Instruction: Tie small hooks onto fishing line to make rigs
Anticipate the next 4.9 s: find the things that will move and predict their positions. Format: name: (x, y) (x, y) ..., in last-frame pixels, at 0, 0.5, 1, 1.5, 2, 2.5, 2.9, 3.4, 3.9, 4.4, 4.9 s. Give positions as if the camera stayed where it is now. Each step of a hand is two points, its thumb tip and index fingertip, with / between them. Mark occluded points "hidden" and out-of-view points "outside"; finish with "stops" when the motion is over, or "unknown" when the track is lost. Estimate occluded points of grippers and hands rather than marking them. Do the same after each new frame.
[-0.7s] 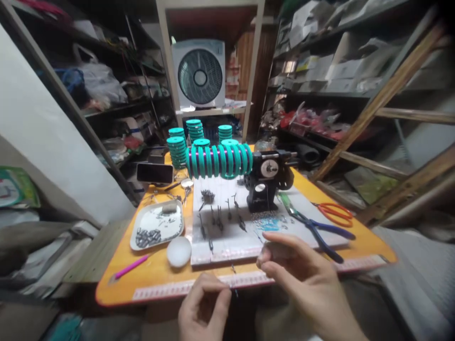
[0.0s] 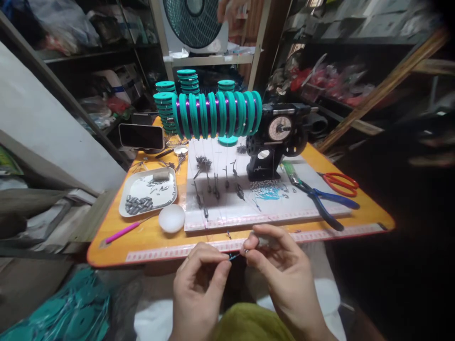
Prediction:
thin fishing line rig with small beads and blue sleeve: (233, 256) (235, 263) (241, 265) (238, 249) (247, 242) (258, 242) stops
tiny silver metal hook fitting: (245, 251) (239, 263) (247, 266) hidden hidden hidden hidden hidden hidden hidden hidden
left hand: (224, 261)/(227, 266) (231, 263)/(234, 264) (231, 267)/(236, 268) (229, 248)/(237, 247) (230, 247)/(238, 247) (235, 248)/(243, 247) (235, 248)/(244, 245) (230, 247)/(238, 247) stops
right hand: (246, 249)/(255, 230) (236, 265)/(246, 239) (254, 260)/(252, 268) (284, 245)/(280, 232) (270, 261)/(262, 239) (288, 258)/(281, 238) (290, 257)/(283, 237) stops

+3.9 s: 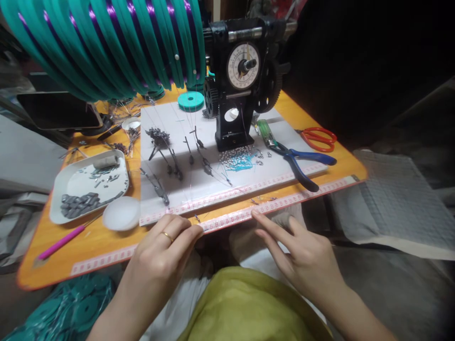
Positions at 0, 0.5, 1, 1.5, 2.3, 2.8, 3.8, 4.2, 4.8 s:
thin fishing line rig with small beads and blue sleeve: (226, 221) (227, 221) (227, 220) (202, 242) (163, 265) (154, 262) (141, 263) (150, 266) (154, 262)
tiny silver metal hook fitting: hidden hidden hidden hidden (162, 263) (154, 262) (150, 265) (149, 267) hidden
left hand: (191, 234)/(203, 234) (192, 238)/(205, 233) (193, 234)/(206, 234) (180, 245)/(191, 245) (159, 264)/(144, 248) (156, 274)/(140, 263) (142, 276)/(119, 267) (157, 266)/(158, 256) (152, 268)/(156, 269)
right hand: (264, 230)/(255, 211) (265, 229)/(255, 211) (264, 231)/(255, 210) (225, 262)/(211, 241) (173, 270)/(166, 273) (169, 265)/(157, 267) (160, 260)/(139, 270) (163, 260)/(144, 273) (169, 258)/(151, 270)

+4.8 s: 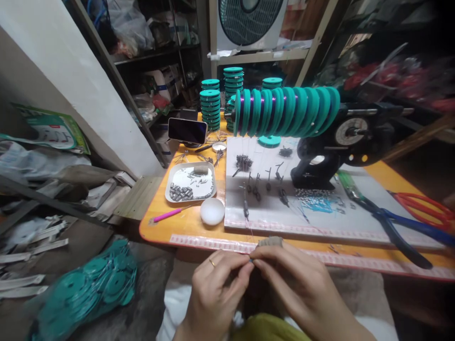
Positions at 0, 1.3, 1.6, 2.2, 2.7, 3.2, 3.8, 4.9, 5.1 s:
thin fishing line rig with small beads and blue sleeve: (252, 259) (247, 263) (254, 267) (298, 277) (318, 271) (315, 258) (286, 234) (292, 253) (296, 255)
left hand: (244, 264)/(254, 265) (247, 265)/(243, 280) (261, 274)/(254, 287) (303, 276)/(296, 269) (320, 268)/(315, 280) (322, 260)/(306, 280) (282, 240)/(281, 251) (295, 247)/(289, 257) (296, 249)/(292, 262)
right hand: (266, 261)/(254, 263) (426, 297)/(447, 281) (388, 288)/(374, 280) (362, 337)/(337, 307) (413, 336)/(377, 316) (350, 269)/(323, 246) (300, 231)/(287, 235) (296, 265)/(292, 261) (312, 262)/(300, 263)

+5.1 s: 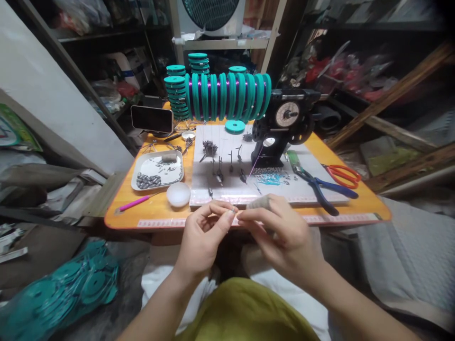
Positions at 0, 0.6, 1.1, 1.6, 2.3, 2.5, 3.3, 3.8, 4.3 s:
thin fishing line rig with small beads and blue sleeve: (236, 215) (238, 208) (244, 215) (263, 224) (272, 229) (265, 226) (247, 215) (249, 221) (250, 227)
left hand: (235, 210)/(233, 221) (234, 215)/(237, 217) (247, 218)/(244, 227) (266, 227)/(264, 232) (261, 231)/(267, 235) (253, 229)/(263, 230) (244, 226)/(246, 233) (252, 219)/(248, 229) (251, 224)/(248, 234)
right hand: (247, 218)/(239, 220) (237, 192)/(232, 198) (257, 215)/(253, 217) (285, 235)/(270, 230) (290, 245)/(279, 242) (282, 237)/(269, 237) (251, 200)/(238, 198) (252, 231)/(254, 242) (256, 226)/(249, 234)

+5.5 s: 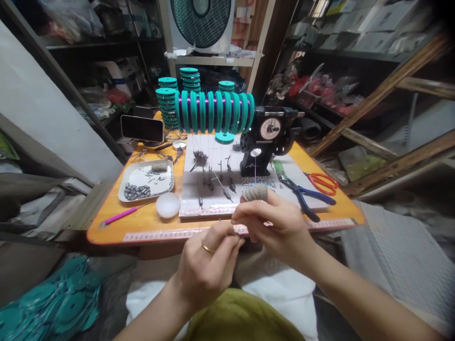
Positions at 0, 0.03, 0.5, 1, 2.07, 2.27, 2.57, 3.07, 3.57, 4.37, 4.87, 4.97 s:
thin fishing line rig with small beads and blue sleeve: (239, 233) (239, 233) (237, 236) (245, 231) (236, 237) (236, 239) (238, 235) (236, 240) (241, 238) (240, 237) (224, 235) (225, 234)
left hand: (234, 240)/(241, 240) (235, 242)/(243, 242) (239, 233)/(235, 247) (240, 251)/(254, 253) (238, 238)/(233, 253) (238, 235)/(232, 252) (233, 246)/(243, 247) (237, 236)/(230, 253) (238, 246)/(245, 252) (234, 247)/(246, 248) (217, 236)/(223, 244) (221, 235)/(223, 247)
right hand: (241, 214)/(236, 222) (239, 213)/(234, 221) (239, 251)/(235, 244) (234, 213)/(232, 219) (242, 240)/(235, 238) (240, 255)/(240, 249) (238, 218)/(232, 225) (240, 254)/(235, 247) (243, 219)/(234, 222) (234, 217)/(230, 224) (233, 236)/(224, 234) (233, 236)/(225, 235)

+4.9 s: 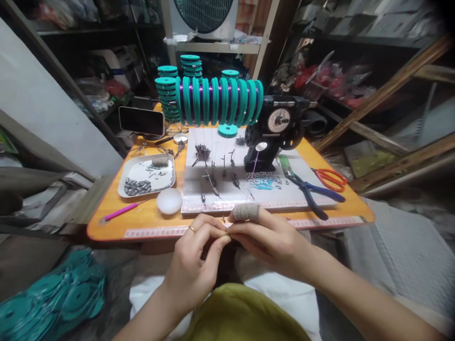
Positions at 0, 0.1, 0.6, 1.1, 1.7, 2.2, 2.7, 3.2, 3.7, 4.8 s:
thin fishing line rig with small beads and blue sleeve: (229, 233) (230, 232) (225, 227) (233, 225) (230, 229) (232, 227) (230, 223) (226, 227) (222, 232) (221, 244)
tiny silver metal hook fitting: hidden hidden (237, 227) (236, 231) (235, 227) (233, 227) hidden hidden hidden (221, 248)
left hand: (221, 234)/(228, 243) (225, 233)/(228, 246) (207, 219)/(209, 217) (231, 216)/(230, 218) (231, 231)/(237, 230) (229, 230)/(236, 226) (228, 230)/(232, 226) (212, 239)/(222, 229) (220, 238)/(236, 233) (222, 239)/(223, 239)
right hand: (239, 235)/(229, 232) (238, 234)/(230, 233) (243, 227)/(237, 225) (245, 231)/(240, 229) (241, 229)/(238, 226) (240, 230)/(234, 226) (237, 233)/(229, 220) (235, 230)/(230, 224) (241, 233)/(235, 228) (233, 247)/(225, 250)

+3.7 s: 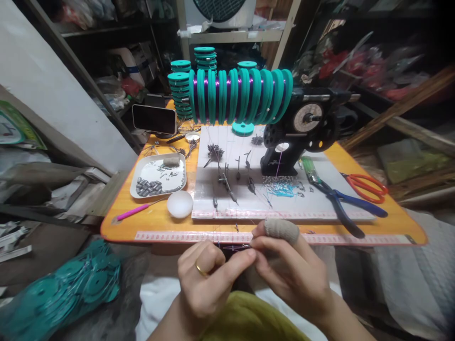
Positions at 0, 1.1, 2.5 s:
thin fishing line rig with small beads and blue sleeve: (236, 247) (236, 262) (236, 252)
tiny silver metal hook fitting: hidden (236, 268) (241, 249)
left hand: (234, 254)/(253, 251) (236, 257)/(238, 258) (222, 269)/(232, 254)
right hand: (258, 249)/(252, 245) (250, 268)/(240, 271) (243, 250)/(241, 253)

